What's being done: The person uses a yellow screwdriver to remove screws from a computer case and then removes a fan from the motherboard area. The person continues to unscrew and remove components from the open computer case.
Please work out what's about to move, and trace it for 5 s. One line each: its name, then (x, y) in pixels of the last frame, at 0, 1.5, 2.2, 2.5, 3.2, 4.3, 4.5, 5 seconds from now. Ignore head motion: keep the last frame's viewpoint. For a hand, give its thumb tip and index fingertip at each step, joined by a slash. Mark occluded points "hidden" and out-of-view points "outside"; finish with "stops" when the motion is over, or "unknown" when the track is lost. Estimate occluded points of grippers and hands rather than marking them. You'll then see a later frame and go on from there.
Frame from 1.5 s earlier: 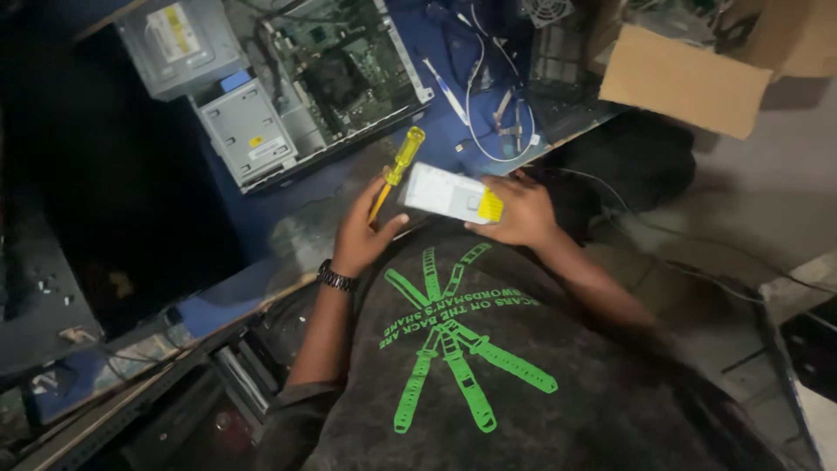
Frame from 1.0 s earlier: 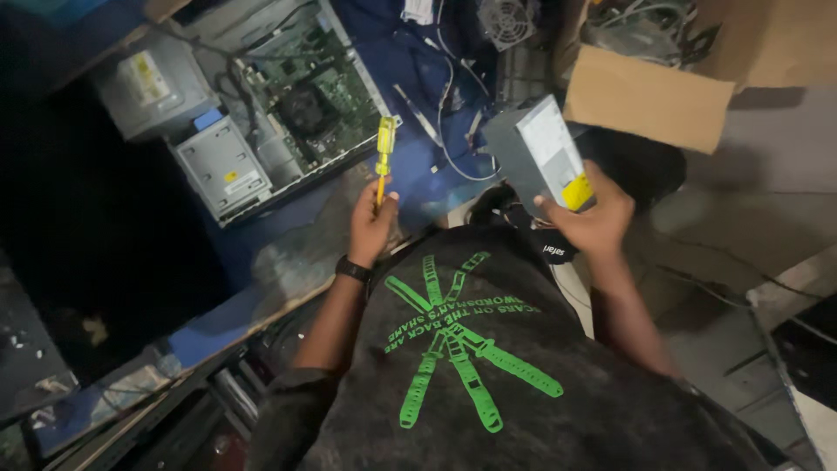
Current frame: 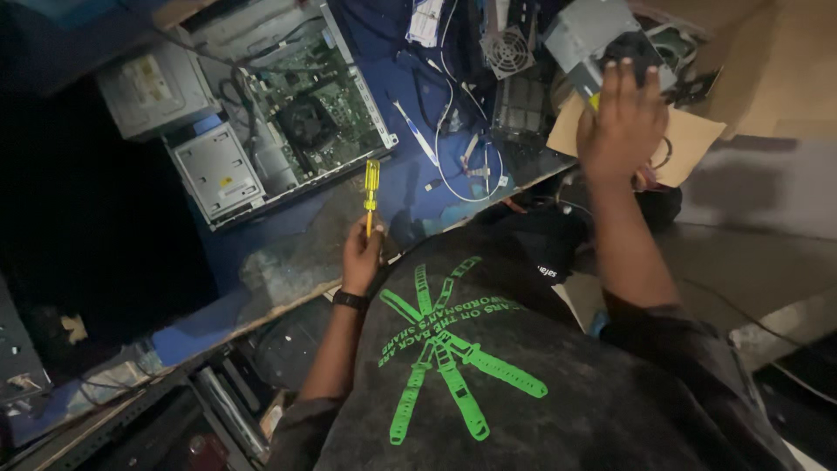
yellow screwdriver: (370, 198) (389, 154) (408, 151) (413, 146) (420, 118) (475, 141) (497, 153) (497, 170)
grey power supply with yellow label: (607, 50) outside stops
open desktop computer case: (265, 113) (265, 113) (265, 113) (265, 113) (265, 113) (456, 97) (481, 103) (493, 105)
left hand: (381, 223)/(379, 209) (396, 179)/(393, 169) (410, 177)/(408, 167) (418, 163)/(417, 164) (421, 131)/(409, 121) (485, 167)/(467, 152) (503, 177)/(490, 163) (500, 200)/(486, 183)
right hand: (598, 107)/(616, 62) (571, 287)/(543, 339) (640, 320)/(661, 277) (515, 128)/(559, 137) (529, 155)/(523, 137) (566, 225)/(563, 222) (582, 215)/(577, 211) (580, 175)/(571, 149)

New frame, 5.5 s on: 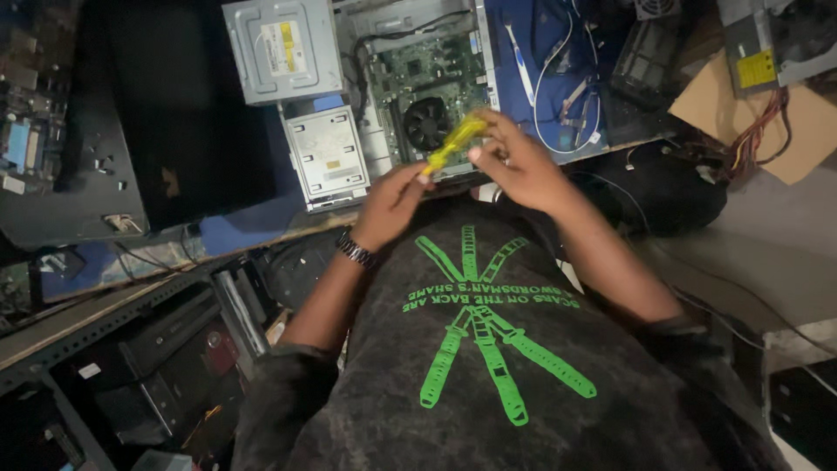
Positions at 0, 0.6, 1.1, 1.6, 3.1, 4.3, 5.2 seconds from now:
yellow screwdriver: (449, 148) (499, 50) (506, 16) (514, 0) (589, 63) (610, 58) (593, 54)
left hand: (426, 177)/(434, 167) (478, 71)/(484, 55) (481, 41)/(489, 25) (489, 30)/(495, 12) (560, 92)/(570, 73) (582, 92)/(584, 74) (571, 76)/(580, 58)
right hand: (473, 154)/(477, 112) (484, 59)/(486, 6) (497, 22)/outside outside (645, 19)/(613, 53) (633, 52)/(615, 50) (628, 7)/(604, 46)

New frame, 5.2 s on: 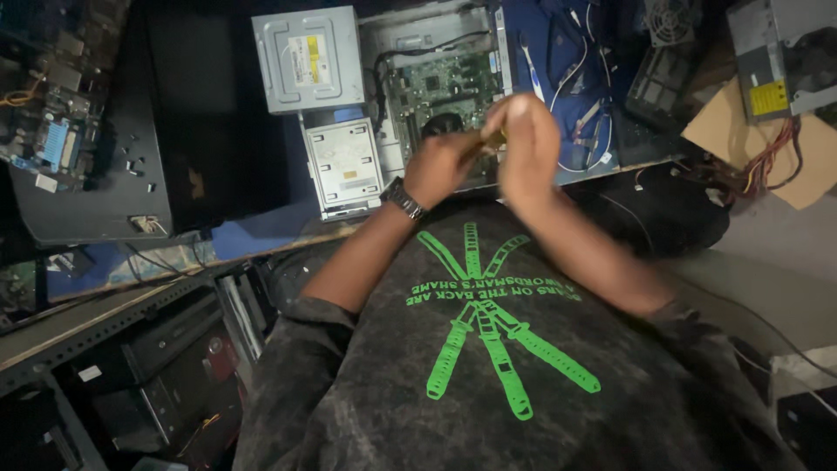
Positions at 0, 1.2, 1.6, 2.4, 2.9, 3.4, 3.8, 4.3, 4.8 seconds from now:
yellow screwdriver: (492, 140) (418, 173) (390, 170) hidden hidden (382, 160) hidden hidden hidden
left hand: (480, 154)/(487, 138) (414, 177)/(412, 158) (403, 176)/(398, 163) (384, 181)/(391, 174) (391, 174)/(395, 167) (394, 172)/(391, 158) (374, 177)/(383, 163) (350, 200)/(348, 188) (369, 195)/(370, 185)
right hand: (507, 108)/(496, 137) (382, 172)/(395, 180) (366, 181)/(377, 172) (350, 166)/(378, 185) (359, 154)/(374, 176) (361, 146)/(372, 161) (336, 153)/(354, 180) (307, 211)/(346, 225) (328, 185)/(360, 205)

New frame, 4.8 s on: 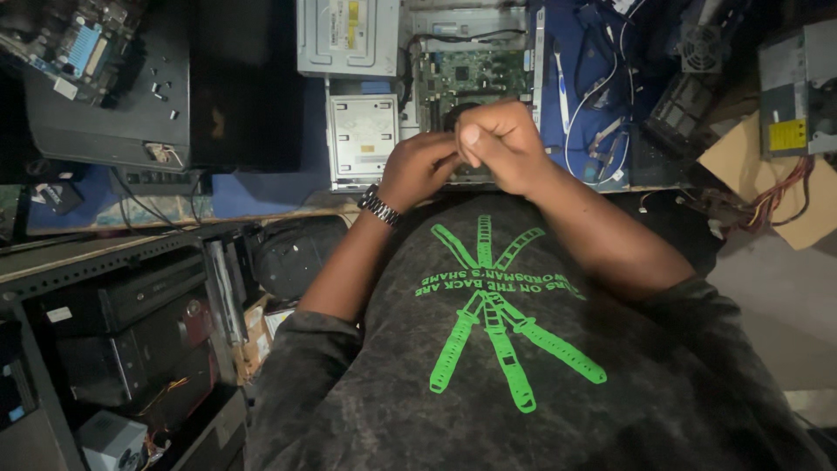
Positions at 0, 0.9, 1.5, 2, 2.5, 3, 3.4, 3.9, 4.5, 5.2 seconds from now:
yellow screwdriver: hidden (485, 145) (487, 155) (479, 145) (480, 134) (470, 140) (482, 161) (510, 148) (505, 173) hidden
left hand: (463, 159)/(466, 149) (466, 165)/(457, 152) (467, 174)/(469, 162) (464, 161)/(465, 147) (466, 148)/(470, 130) (464, 153)/(464, 136) (472, 171)/(473, 156) (494, 161)/(494, 147) (496, 179)/(493, 167) (498, 185)/(496, 177)
right hand: (465, 128)/(480, 161) (465, 153)/(474, 143) (475, 162)/(480, 158) (464, 150)/(468, 149) (474, 145)/(484, 131) (453, 154)/(467, 141) (484, 147)/(480, 177) (539, 134)/(517, 140) (497, 183)/(505, 190) (509, 155)/(519, 182)

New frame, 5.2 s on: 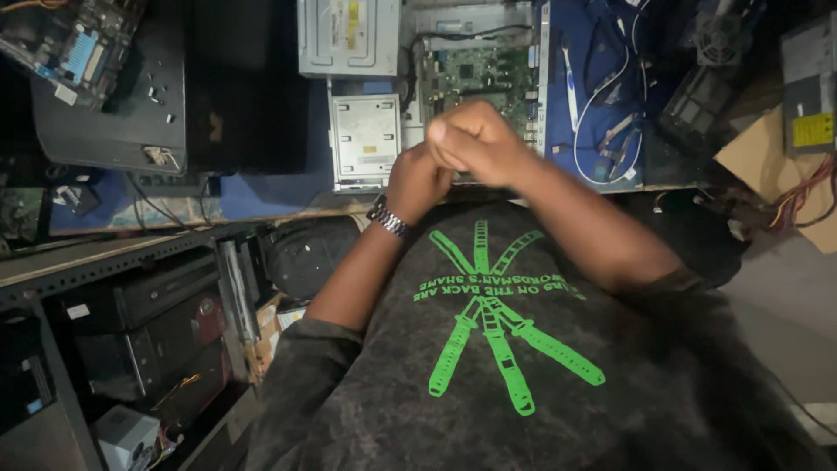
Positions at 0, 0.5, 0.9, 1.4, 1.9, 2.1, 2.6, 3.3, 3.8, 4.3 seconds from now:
yellow screwdriver: hidden hidden hidden (493, 153) (487, 149) (485, 148) (478, 133) (543, 109) (568, 43) (556, 54)
left hand: (454, 164)/(451, 156) (467, 164)/(465, 156) (476, 165)/(476, 153) (474, 167)/(480, 154) (469, 164)/(468, 148) (474, 158)/(467, 137) (476, 149)/(471, 129) (511, 118)/(524, 92) (544, 80)/(550, 55) (535, 85)/(542, 63)
right hand: (436, 121)/(456, 153) (468, 137)/(470, 163) (469, 134)/(485, 164) (510, 115)/(486, 155) (477, 143)/(474, 149) (464, 165)/(483, 135) (488, 140)/(478, 107) (544, 113)/(550, 67) (579, 35)/outside (558, 50)/outside

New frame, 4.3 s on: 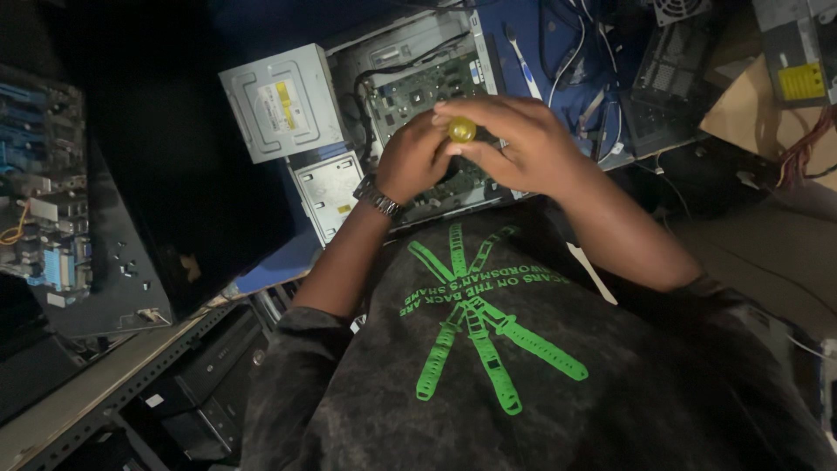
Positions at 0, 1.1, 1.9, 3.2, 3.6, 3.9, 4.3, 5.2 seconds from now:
yellow screwdriver: (460, 131) (461, 157) hidden hidden hidden hidden hidden hidden
left hand: (459, 144)/(459, 121) (458, 157)/(460, 128) (441, 170)/(437, 156) (424, 161)/(423, 153) (429, 171)/(426, 155) (432, 169)/(432, 159) (424, 183)/(423, 165) (419, 177)/(417, 168)
right hand: (450, 151)/(439, 106) (442, 166)/(439, 158) (422, 158)/(438, 182) (395, 137)/(421, 176) (397, 158)/(413, 180) (403, 151)/(412, 179) (371, 198)/(395, 204) (369, 171)/(400, 199)

